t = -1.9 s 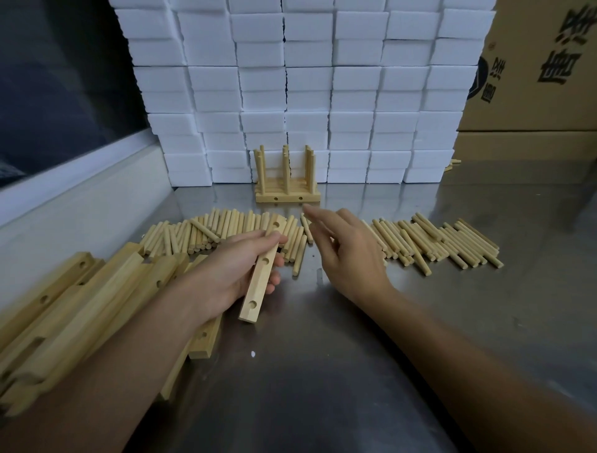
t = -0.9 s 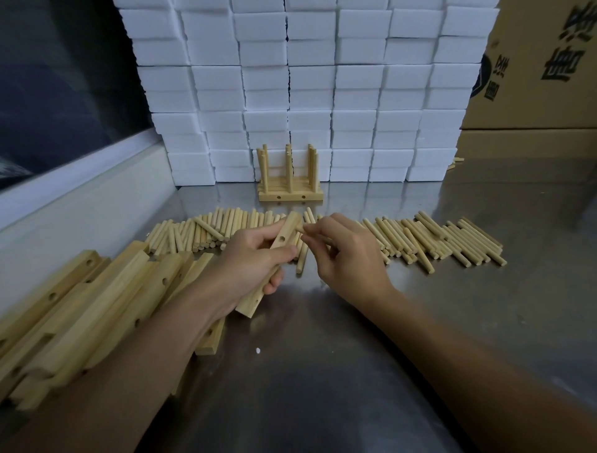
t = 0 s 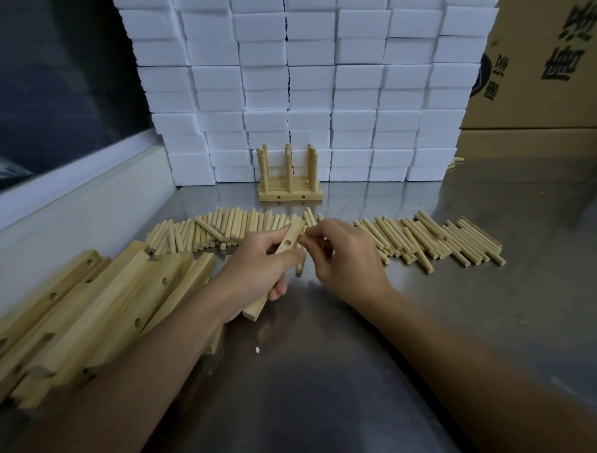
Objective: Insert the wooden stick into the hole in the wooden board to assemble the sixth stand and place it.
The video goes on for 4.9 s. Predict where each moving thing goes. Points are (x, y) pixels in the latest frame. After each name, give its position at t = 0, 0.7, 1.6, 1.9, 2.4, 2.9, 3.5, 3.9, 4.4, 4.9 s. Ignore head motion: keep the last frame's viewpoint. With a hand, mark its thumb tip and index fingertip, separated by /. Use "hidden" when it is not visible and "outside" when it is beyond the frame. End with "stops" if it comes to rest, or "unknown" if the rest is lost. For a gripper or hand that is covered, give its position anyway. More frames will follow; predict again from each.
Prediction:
wooden board with holes: (275, 266) (273, 274) (267, 282) (263, 273) (263, 274) (262, 275) (262, 275) (262, 274) (259, 275) (260, 281)
round wooden stick: (320, 240) (314, 245) (272, 217) (257, 211) (260, 210) (260, 211) (260, 211) (260, 210) (260, 211) (263, 215)
round wooden stick: hidden hidden hidden hidden hidden (310, 227) (317, 238) (313, 235) (290, 236) (272, 242)
left hand: (301, 249)/(304, 223) (282, 242)/(286, 240) (268, 242)/(288, 250) (260, 242)/(282, 245) (261, 240)/(282, 242) (261, 240)/(283, 242) (260, 238)/(282, 243) (261, 241)/(283, 243) stops
right hand: (307, 238)/(313, 238) (300, 243)/(303, 241) (298, 231)/(297, 229) (294, 252)/(299, 250) (304, 249)/(311, 243) (314, 222)/(318, 236) (300, 229)/(308, 238) (311, 234)/(303, 227) (284, 229)/(280, 242) (263, 248)/(264, 251)

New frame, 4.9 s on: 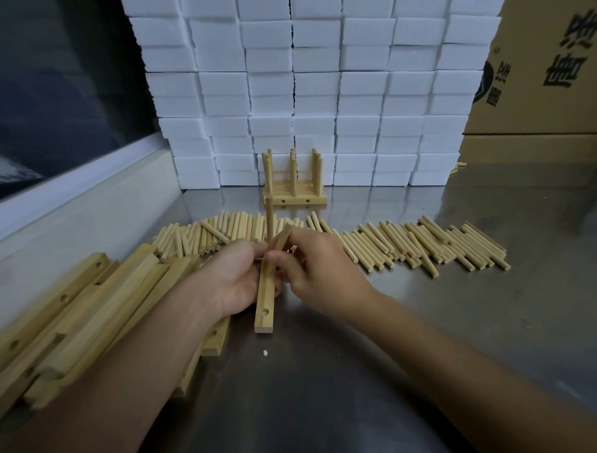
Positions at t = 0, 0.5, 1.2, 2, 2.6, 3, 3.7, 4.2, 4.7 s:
wooden board with holes: (267, 284) (267, 286) (265, 288) (265, 291) (263, 290) (269, 282) (265, 278) (264, 277) (259, 271)
round wooden stick: (270, 219) (272, 217) (271, 219) (275, 220) (270, 218) (266, 208) (259, 208) (256, 206) (256, 199)
round wooden stick: (279, 246) (266, 244) (265, 248) (263, 250) (260, 247) (267, 243) (263, 241) (260, 240) (256, 232)
round wooden stick: hidden hidden hidden hidden hidden hidden hidden (323, 227) (328, 243)
left hand: (269, 246)/(292, 246) (265, 249)/(290, 249) (263, 252)/(283, 252) (258, 251)/(283, 256) (262, 248)/(284, 253) (265, 249)/(284, 249) (259, 246)/(278, 249) stops
right hand: (271, 252)/(271, 255) (257, 250)/(272, 258) (261, 254)/(269, 265) (254, 255)/(265, 260) (257, 253)/(268, 270) (278, 240)/(273, 252) (323, 250)/(326, 247) (325, 232)/(324, 232) (306, 234)/(315, 249)

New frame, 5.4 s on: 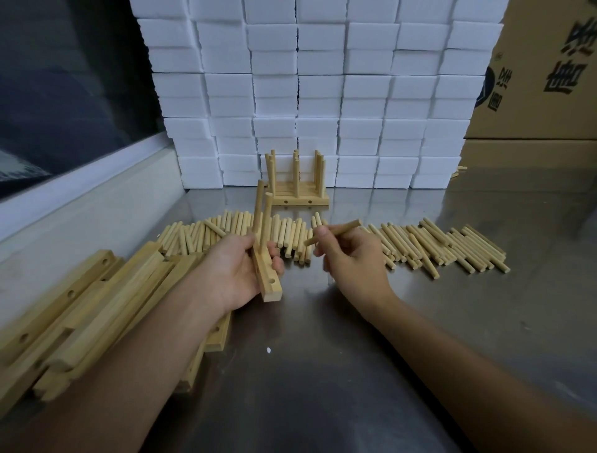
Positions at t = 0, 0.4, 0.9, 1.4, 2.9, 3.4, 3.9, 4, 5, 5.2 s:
wooden board with holes: (266, 264) (259, 267) (259, 273) (257, 274) hidden hidden (277, 260) (275, 254) (316, 228) (319, 214)
round wooden stick: (258, 205) (256, 204) (262, 210) (265, 211) hidden hidden (252, 200) (253, 198) (294, 187) (296, 177)
round wooden stick: (266, 221) (259, 224) (266, 229) (268, 230) hidden hidden (274, 216) (279, 213) (330, 197) (330, 183)
round wooden stick: (333, 233) (286, 259) (270, 252) (272, 257) (285, 273) (293, 254) (304, 233) (311, 233) (364, 205) (362, 191)
right hand: (323, 225)/(315, 237) (274, 252)/(268, 269) (258, 266)/(261, 269) (257, 268)/(260, 271) (264, 228)/(307, 256) (276, 218)/(286, 248) (270, 255)/(287, 252) (277, 262)/(289, 254) (348, 234)/(346, 232) (347, 219)/(345, 216)

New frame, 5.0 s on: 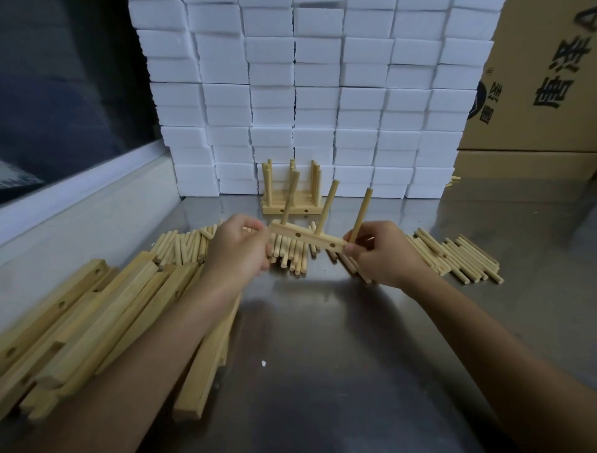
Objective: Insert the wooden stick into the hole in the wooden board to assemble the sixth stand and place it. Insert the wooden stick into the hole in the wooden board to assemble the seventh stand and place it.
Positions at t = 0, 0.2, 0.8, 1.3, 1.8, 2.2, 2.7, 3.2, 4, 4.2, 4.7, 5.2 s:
wooden board with holes: (312, 238) (315, 223) (299, 213) stops
round wooden stick: (290, 197) (292, 187) (276, 191) stops
round wooden stick: (326, 207) (326, 194) (303, 192) stops
round wooden stick: (360, 216) (358, 201) (328, 190) stops
wooden board with holes: (208, 355) (208, 355) (208, 355) (208, 355) (208, 355) (211, 349) (261, 311) (309, 278) (278, 260) (281, 262) (285, 264) (287, 266)
round wooden stick: hidden hidden hidden hidden hidden hidden hidden hidden hidden hidden (336, 255) (343, 235)
left hand: (259, 231)/(261, 226) (255, 247)/(259, 253) (269, 254)/(266, 263) (270, 255)/(266, 265) (266, 233)/(260, 240) (261, 293)/(233, 273) (278, 259)/(271, 247) (277, 236)/(274, 228) (274, 237)/(282, 246) (277, 241)/(288, 252) (285, 243)/(294, 253) (290, 248)/(293, 243)
right hand: (344, 244)/(342, 242) (343, 229)/(341, 226) (323, 211)/(324, 208) (329, 209)/(327, 209) (339, 223)/(334, 222) (350, 239)/(347, 237) (345, 240)/(341, 240) (303, 265)/(301, 249) (323, 254)/(318, 246) (334, 251)/(335, 234) (342, 255)/(349, 261) (342, 241)/(336, 226)

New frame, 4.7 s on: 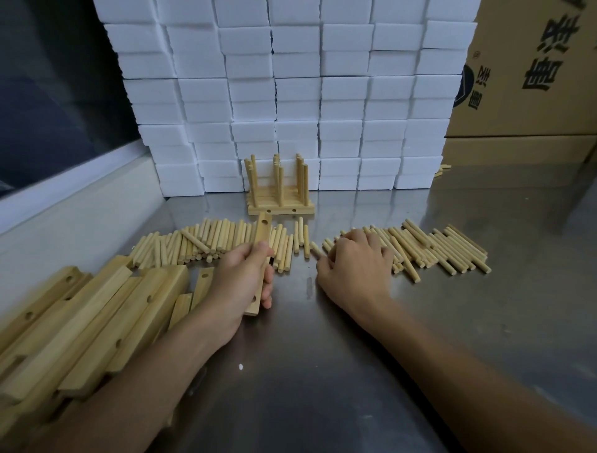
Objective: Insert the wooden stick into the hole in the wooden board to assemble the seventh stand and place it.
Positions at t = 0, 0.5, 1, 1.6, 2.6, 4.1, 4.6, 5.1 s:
wooden board with holes: (258, 263) (261, 266) (268, 268) (265, 268) (271, 269) (278, 269) (277, 270) (246, 270)
round wooden stick: (320, 251) (325, 230) (327, 245) (320, 236) (325, 245) (320, 245) (318, 247) (266, 210)
left hand: (264, 241)/(275, 251) (270, 246)/(274, 241) (281, 248)/(286, 241) (276, 249)/(275, 241) (289, 254)/(289, 228) (290, 269)/(294, 229) (293, 260)/(299, 230) (247, 242)/(263, 245)
right hand: (326, 250)/(334, 257) (324, 237)/(317, 221) (305, 235)/(321, 243) (316, 237)/(320, 235) (306, 234)/(324, 242) (312, 240)/(309, 253) (310, 239)/(310, 254) (323, 240)/(322, 232)

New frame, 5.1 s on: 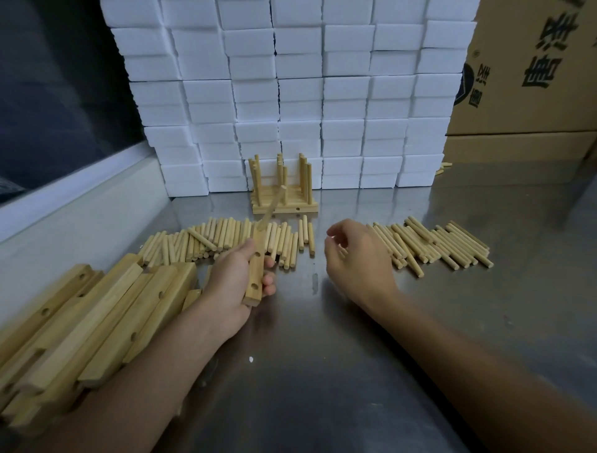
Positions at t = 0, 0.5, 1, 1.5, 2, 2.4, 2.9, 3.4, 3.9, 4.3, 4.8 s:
wooden board with holes: (256, 264) (256, 264) (255, 266) (256, 265) (260, 256) (263, 256) (265, 257) (267, 257) (273, 260) (279, 260) (280, 261)
round wooden stick: (271, 207) (267, 205) (266, 205) (267, 204) (259, 196) (267, 197) (272, 198) (276, 199) (290, 202) (300, 208) (319, 202)
round wooden stick: hidden (314, 239) (327, 249) (326, 222) (336, 215) (328, 239) (330, 239) (335, 233) (304, 250) (305, 240) (296, 241)
left hand: (254, 239)/(270, 242) (253, 239)/(270, 244) (262, 247)/(272, 249) (263, 256)/(271, 247) (263, 239)/(271, 234) (266, 245)/(273, 242) (268, 247)/(275, 249) (272, 252)/(278, 254) (277, 254)/(291, 253) (280, 261)/(292, 264) (283, 264)/(290, 269)
right hand: (327, 237)/(327, 229) (308, 253)/(319, 259) (334, 246)/(334, 246) (343, 242)/(339, 220) (342, 240)/(335, 209) (306, 232)/(334, 252) (313, 231)/(326, 247) (322, 227)/(328, 230) (294, 246)/(290, 246) (289, 242)/(285, 246) (286, 237)/(293, 246)

